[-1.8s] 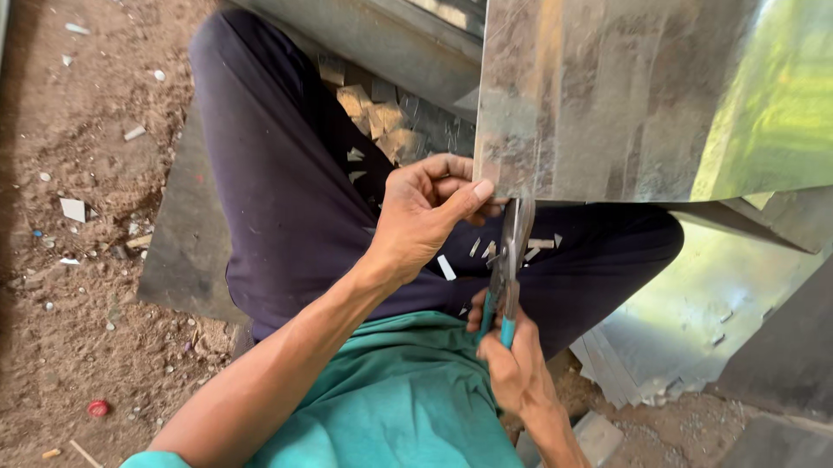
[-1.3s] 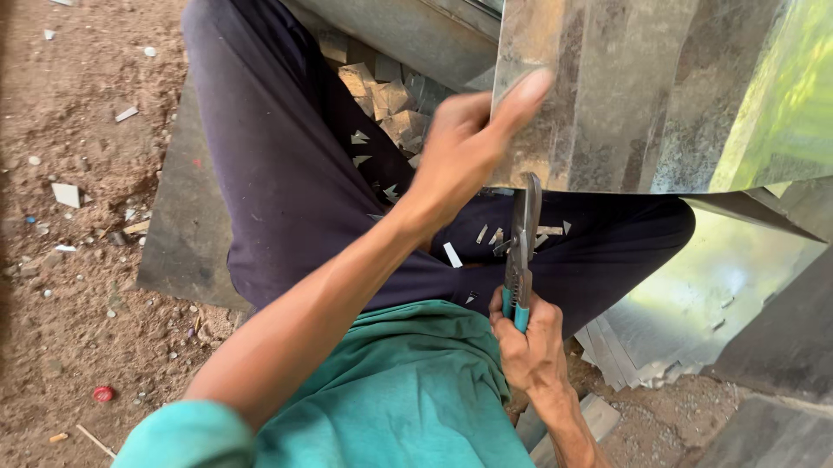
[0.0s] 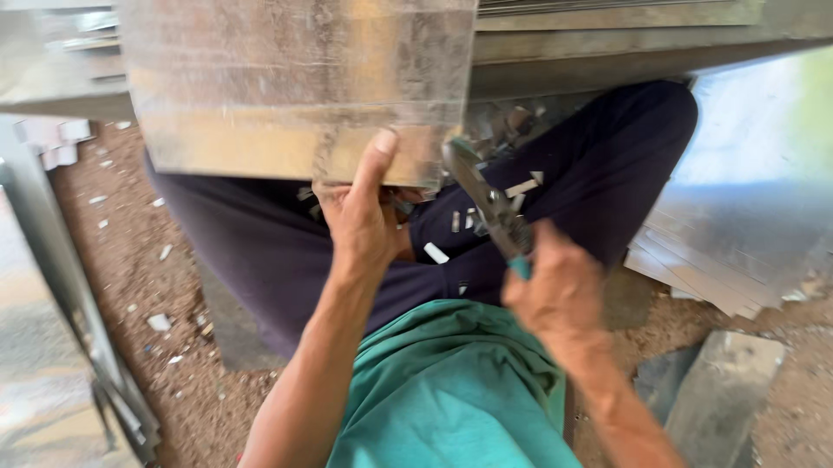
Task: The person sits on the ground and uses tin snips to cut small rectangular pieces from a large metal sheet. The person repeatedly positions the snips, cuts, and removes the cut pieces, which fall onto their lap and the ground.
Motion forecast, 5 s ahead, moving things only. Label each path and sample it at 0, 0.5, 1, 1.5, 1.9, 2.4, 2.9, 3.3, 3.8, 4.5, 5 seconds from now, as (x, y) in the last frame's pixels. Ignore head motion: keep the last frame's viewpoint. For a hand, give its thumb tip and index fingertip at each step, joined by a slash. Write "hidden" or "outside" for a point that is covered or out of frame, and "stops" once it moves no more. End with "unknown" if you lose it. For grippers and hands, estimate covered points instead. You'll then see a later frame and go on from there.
tin snips with teal handles: (495, 212) (511, 242) (518, 233) (511, 218) (519, 214) (483, 232) (430, 188) (430, 169) (565, 242) (432, 203) (537, 257)
galvanized metal sheet: (299, 78) (310, 59) (362, 59) (398, 61) (413, 68) (343, 71) (274, 28) (281, 29) (365, 15) outside outside
left hand: (402, 136)/(408, 134) (445, 154)/(431, 142) (423, 152)/(437, 141) (503, 144)/(515, 141) (512, 142)/(524, 134) (380, 133)/(401, 126) (293, 201)/(247, 138) (305, 197)/(270, 138) (363, 167)/(344, 130) (343, 176)/(313, 163) (299, 48)/(323, 123)
right hand: (513, 261)/(519, 246) (503, 311)/(499, 309) (492, 306)/(478, 283) (481, 288)/(468, 261) (491, 280)/(477, 260) (490, 317)/(466, 287) (477, 256)/(451, 215) (481, 218)/(486, 210) (579, 311)/(559, 284) (460, 258)/(447, 242) (547, 302)/(541, 296)

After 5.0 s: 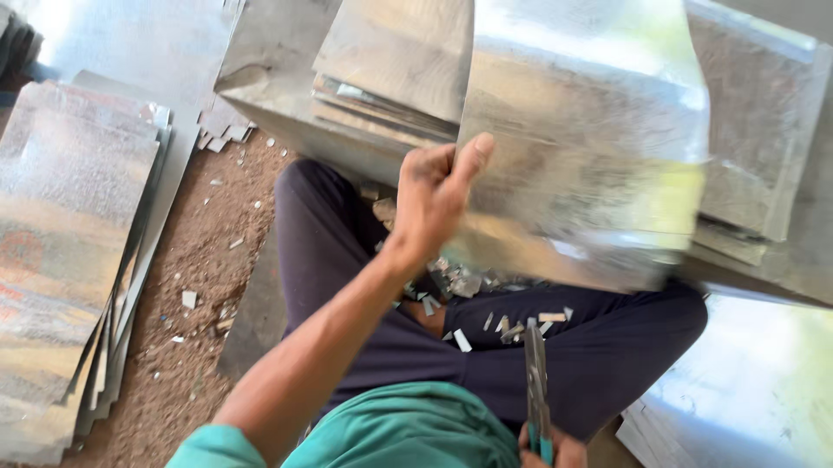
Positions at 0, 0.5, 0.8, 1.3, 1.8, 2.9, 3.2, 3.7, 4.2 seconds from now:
tin snips with teal handles: (538, 393) (569, 359) (518, 319) (472, 275) (494, 268) (522, 337) (525, 337) (518, 364) (553, 356)
galvanized metal sheet: (579, 137) (617, 63) (565, 91) (528, 126) (524, 126) (625, 216) (614, 221) (596, 225) (491, 169)
left hand: (490, 157)/(471, 203) (428, 157)/(428, 155) (394, 140)/(400, 141) (389, 221)/(367, 217) (380, 212)/(368, 203) (489, 245)/(494, 245) (489, 248)/(492, 248) (508, 189)/(489, 227) (575, 270)/(580, 270)
right hand: (532, 440)/(528, 431) (543, 392)/(535, 382) (531, 383)/(516, 358) (506, 336)/(490, 312) (534, 312)/(534, 310) (516, 409)/(501, 379) (523, 406)/(512, 381) (529, 417)/(522, 405) (510, 408)/(506, 379)

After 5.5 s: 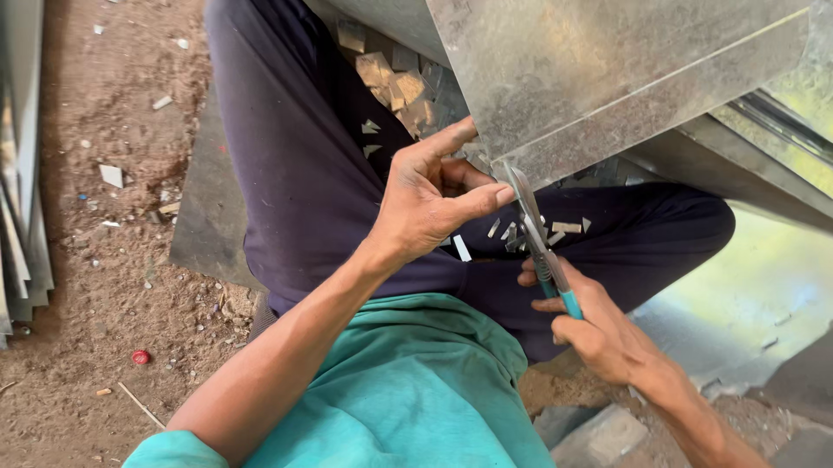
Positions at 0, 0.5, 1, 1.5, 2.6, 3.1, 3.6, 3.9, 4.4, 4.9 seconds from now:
tin snips with teal handles: (538, 241) (543, 238) (573, 290) (542, 271) hidden hidden hidden (533, 249) (536, 331) (571, 350)
galvanized metal sheet: (605, 65) (612, 63) (576, 56) (568, 43) hidden outside outside stops
galvanized metal sheet: (807, 85) (807, 85) (807, 85) (807, 85) (807, 85) (807, 85) (807, 85) outside outside outside
left hand: (500, 191)/(481, 110) (506, 170)/(496, 163) (532, 164)/(521, 167) (589, 208)/(585, 196) outside outside outside (457, 137)/(452, 181) (535, 304)/(524, 342) (581, 344)/(554, 380)
right hand: (562, 326)/(528, 253) (560, 303)/(557, 294) (535, 348)/(523, 325) (497, 310)/(494, 279) unknown

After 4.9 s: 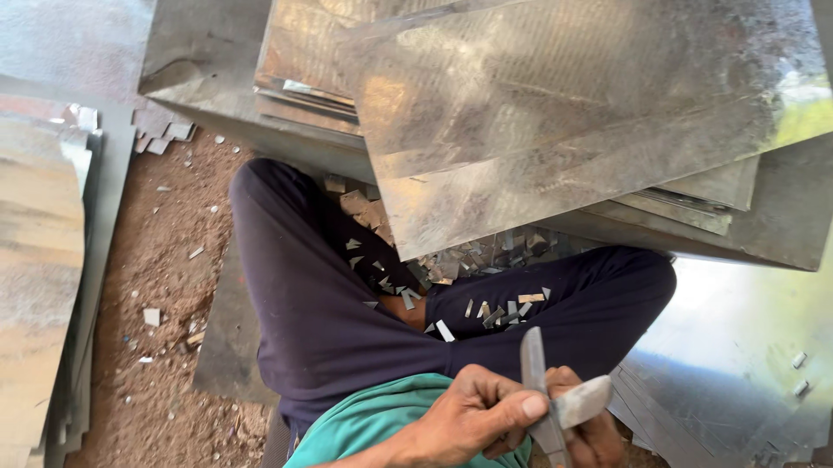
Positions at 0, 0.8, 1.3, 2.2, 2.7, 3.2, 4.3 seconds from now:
tin snips with teal handles: (549, 419) (592, 398) (472, 324) (485, 356) (490, 347) (493, 365) (498, 348)
galvanized metal sheet: (586, 104) (519, 117) (481, 143) (397, 203) (396, 209) (366, 191) (433, 222)
left hand: (531, 400)/(520, 441) (403, 249)/(413, 246) (401, 257)/(410, 252) (469, 283)/(479, 283) (472, 282)/(479, 277) (469, 268)/(459, 268) (504, 287)/(507, 282)
right hand: (537, 412)/(540, 370) (521, 426)/(515, 391) (471, 398)/(460, 371) (450, 436)/(450, 375) (461, 409)/(454, 398) (477, 432)/(475, 420) (456, 410)/(448, 389)

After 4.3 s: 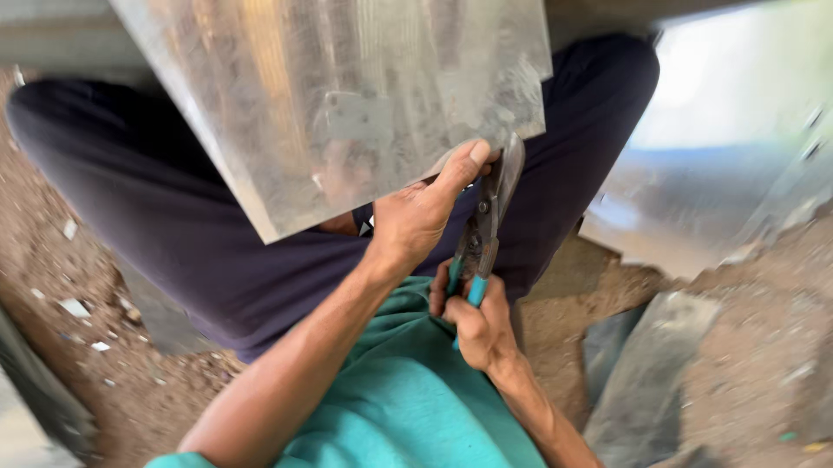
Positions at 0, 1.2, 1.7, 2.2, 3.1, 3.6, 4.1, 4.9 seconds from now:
tin snips with teal handles: (485, 227) (499, 245) (479, 270) (398, 243) (531, 221) (402, 198) (433, 178) (466, 228)
galvanized metal sheet: (351, 97) (336, 41) (332, 49) (433, 30) outside outside outside outside
left hand: (473, 159)/(477, 149) (372, 224)/(368, 212) (184, 177)/(190, 158) (304, 200)/(287, 180) (289, 116)/(308, 99) (251, 188)/(253, 165) (150, 163)/(183, 145) (321, 163)/(331, 151)
right hand: (454, 308)/(440, 288) (524, 317)/(508, 290) (502, 344)/(479, 302) (429, 321)/(409, 287) (516, 280)/(511, 269) (450, 266)/(422, 228) (489, 217)/(493, 213) (488, 302)/(469, 276)

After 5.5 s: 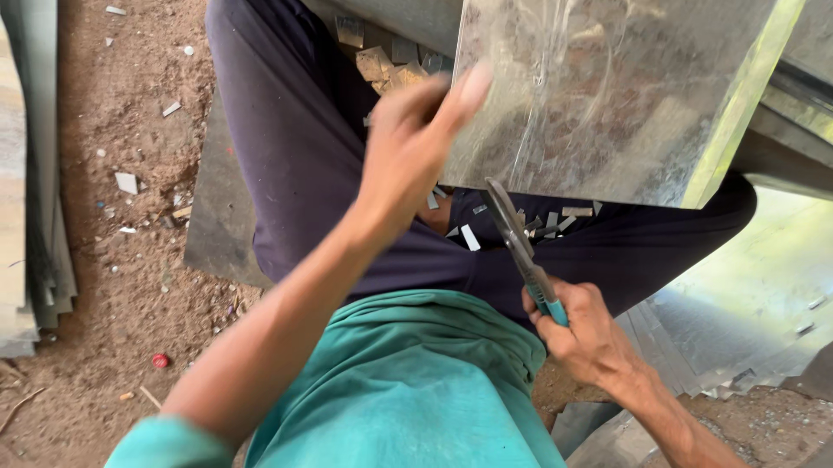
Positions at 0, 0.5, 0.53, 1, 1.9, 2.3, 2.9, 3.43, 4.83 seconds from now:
tin snips with teal handles: (523, 256) (540, 289) (540, 284) (541, 279) (502, 249) (520, 276) (527, 279) (537, 280) (538, 227)
galvanized metal sheet: (618, 97) (470, 67) (469, 72) (474, 83) (528, 68) (542, 89) (482, 69) (521, 62) outside
left hand: (478, 93)/(460, 128) (561, 186)/(562, 182) (565, 187)/(566, 183) (574, 190)/(572, 183) (455, 206)/(449, 133) (452, 197)/(443, 181) (571, 216)/(568, 205) (571, 223)/(570, 216) outside
right hand: (541, 317)/(534, 314) (510, 355)/(500, 321) (509, 353)/(499, 321) (505, 340)/(492, 324) (525, 327)/(500, 281) (538, 343)/(533, 330) (484, 339)/(479, 294) (503, 322)/(505, 301) (502, 277)/(504, 265)

